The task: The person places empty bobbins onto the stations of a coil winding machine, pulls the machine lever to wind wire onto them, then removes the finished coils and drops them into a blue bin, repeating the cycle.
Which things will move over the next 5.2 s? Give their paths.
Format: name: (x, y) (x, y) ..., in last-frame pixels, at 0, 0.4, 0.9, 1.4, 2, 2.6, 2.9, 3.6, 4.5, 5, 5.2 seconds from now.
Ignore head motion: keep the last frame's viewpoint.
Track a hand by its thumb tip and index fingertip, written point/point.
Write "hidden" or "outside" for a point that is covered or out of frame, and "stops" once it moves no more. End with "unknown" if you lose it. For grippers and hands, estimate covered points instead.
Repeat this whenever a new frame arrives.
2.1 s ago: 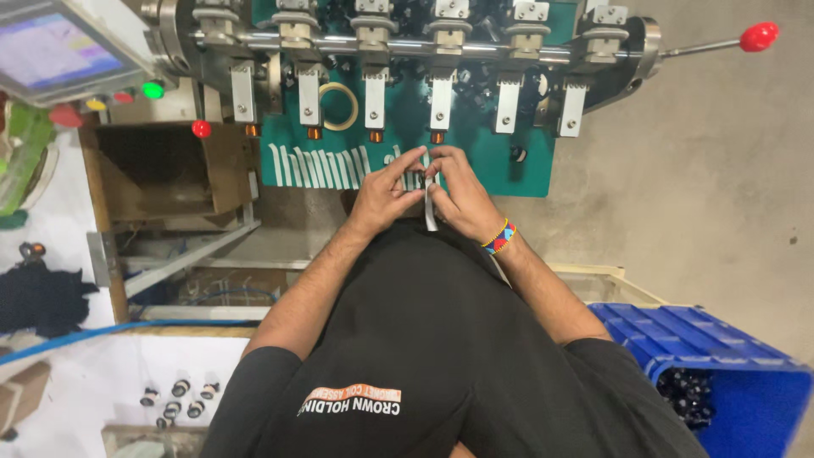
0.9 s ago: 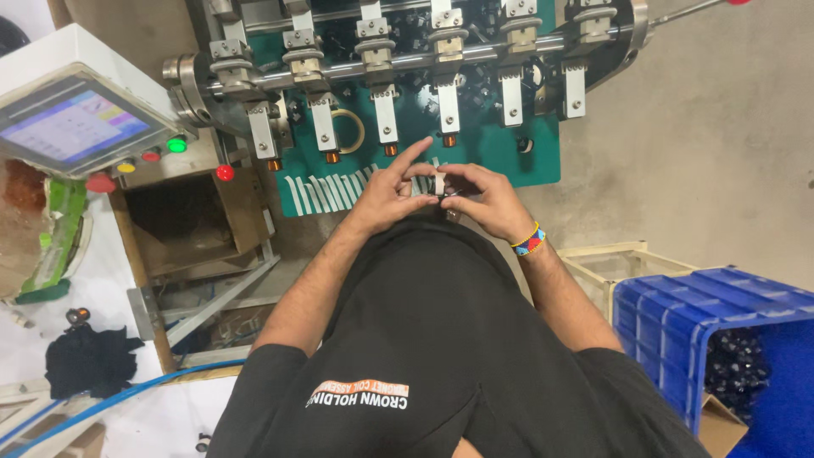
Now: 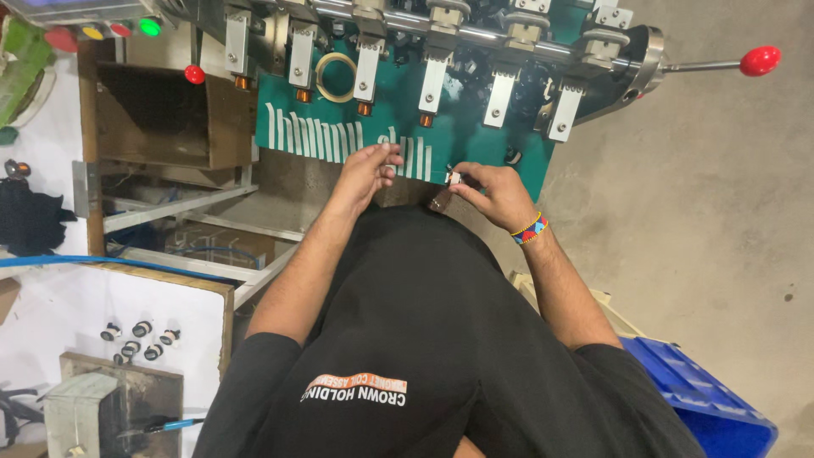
copper coil on black bobbin: (454, 178) (456, 181) (434, 183) (409, 178) (484, 157) (485, 153) stops
copper coil on black bobbin: (426, 121) (426, 121) (426, 121) (426, 121) (426, 121) (426, 121) (429, 122) (359, 134) (386, 162) (394, 160) (369, 155)
white tape strip: (429, 163) (429, 163) (429, 163) (429, 163) (429, 163) (429, 163) (429, 163) (429, 163) (429, 163) (408, 159) (385, 163)
left hand: (393, 149)/(403, 151) (444, 174)/(450, 158) (408, 149)/(415, 143) (363, 137)/(373, 134) (416, 113)/(451, 88) (433, 119)/(435, 124) (407, 159)/(412, 143) (371, 151)/(379, 130) (388, 177)/(378, 136) (389, 174)/(397, 147) (371, 160)/(375, 133)
right hand: (452, 189)/(455, 170) (454, 194)/(460, 172) (435, 195)/(442, 173) (412, 188)/(419, 170) (475, 160)/(486, 146) (441, 150)/(446, 130) (434, 124)/(420, 145) (386, 171)/(372, 189) (414, 161)/(414, 156) (406, 176)/(413, 160) (389, 183)/(388, 188)

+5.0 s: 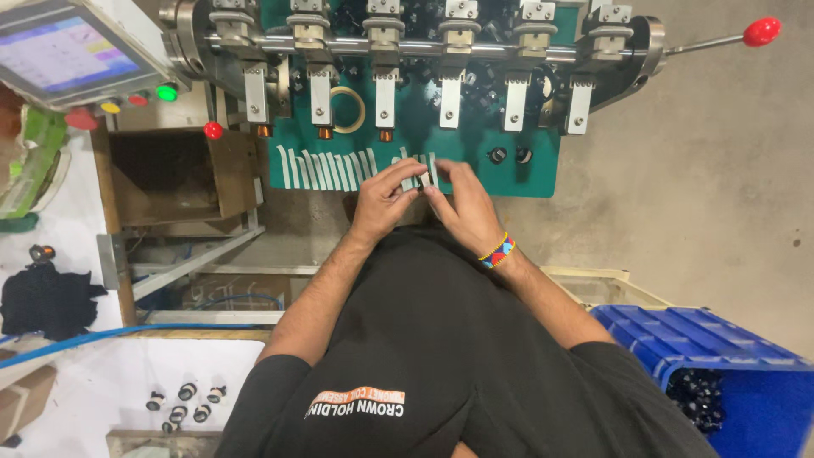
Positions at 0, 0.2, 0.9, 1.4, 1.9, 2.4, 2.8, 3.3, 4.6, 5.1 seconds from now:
copper coil on black bobbin: (421, 179) (393, 179) (389, 192) (432, 218) (475, 151) stops
copper coil on black bobbin: (385, 135) (385, 135) (385, 135) (385, 135) (385, 135) (385, 135) (385, 135) (385, 135) (382, 180) (415, 147)
white tape strip: (427, 176) (403, 183) (397, 193) hidden hidden hidden hidden hidden hidden hidden
left hand: (412, 193)/(418, 166) (394, 183)/(393, 157) (385, 199)/(404, 178) (420, 219)/(441, 197) outside outside outside (366, 132)/(362, 124) (388, 194)/(393, 173) (403, 156)/(407, 140)
right hand: (432, 192)/(435, 177) (417, 202)/(415, 207) (417, 187)/(418, 175) (435, 228)/(436, 207) (463, 175)/(468, 149) (475, 206)/(474, 189) (477, 204)/(477, 190) (464, 211)/(464, 199) (413, 177)/(404, 208) (418, 203)/(415, 215)

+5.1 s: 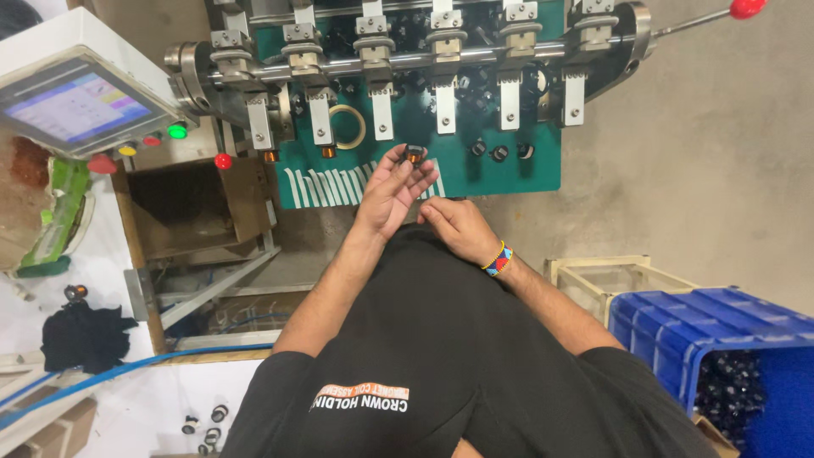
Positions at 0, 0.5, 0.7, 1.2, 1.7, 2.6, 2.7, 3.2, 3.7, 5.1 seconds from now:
copper coil on black bobbin: (415, 155) (410, 177) (404, 188) (404, 181) (391, 178) (443, 191) (442, 189) (474, 191) (449, 195) (494, 173)
white tape strip: (439, 177) (439, 177) (439, 177) (416, 209) (401, 191) (442, 191) hidden hidden hidden hidden
left hand: (404, 165)/(407, 149) (404, 189)/(398, 174) (402, 198)/(395, 184) (405, 205)/(403, 166) (388, 191)/(392, 169) (439, 204)/(432, 160) (444, 198)/(438, 167) (407, 182)/(412, 181) (440, 185)/(443, 175) (328, 137)/(314, 124)
right hand: (424, 209)/(423, 221) (436, 166)/(436, 147) (428, 159)/(425, 154) (413, 189)/(410, 172) (417, 210)/(418, 208) (450, 191)/(446, 178) (455, 206)/(448, 181) (472, 202)/(472, 182) (450, 204)/(453, 186) (487, 176)/(497, 162)

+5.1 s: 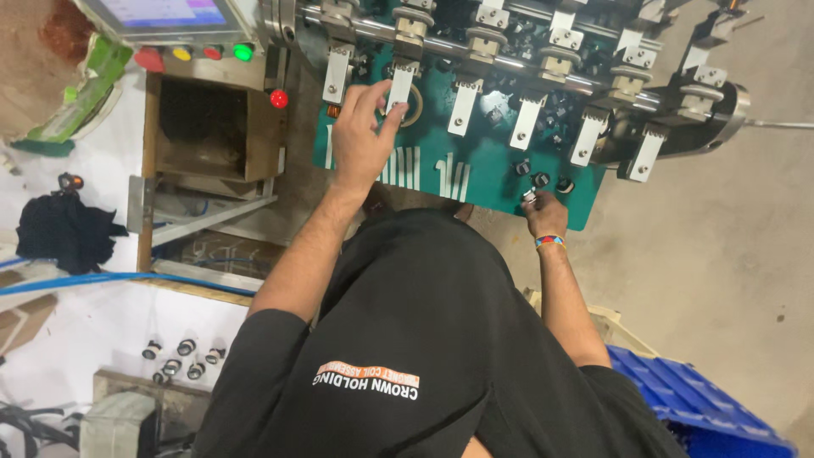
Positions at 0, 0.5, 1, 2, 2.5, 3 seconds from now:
copper coil on black bobbin: (393, 126) (393, 126) (393, 128) (447, 145) (438, 176) (457, 186)
white tape strip: (464, 182) (464, 182) (464, 182) (464, 182) (464, 182) (451, 214)
left hand: (400, 113)/(390, 95) (375, 123)/(375, 120) (392, 163)/(390, 155) (435, 156)/(437, 138) (428, 187)/(418, 160) (441, 201)/(435, 154)
right hand: (520, 197)/(533, 187) (456, 203)/(456, 190) (401, 125)/(389, 143) (431, 191)/(423, 209) (468, 173)/(472, 157) (459, 198)/(458, 184)

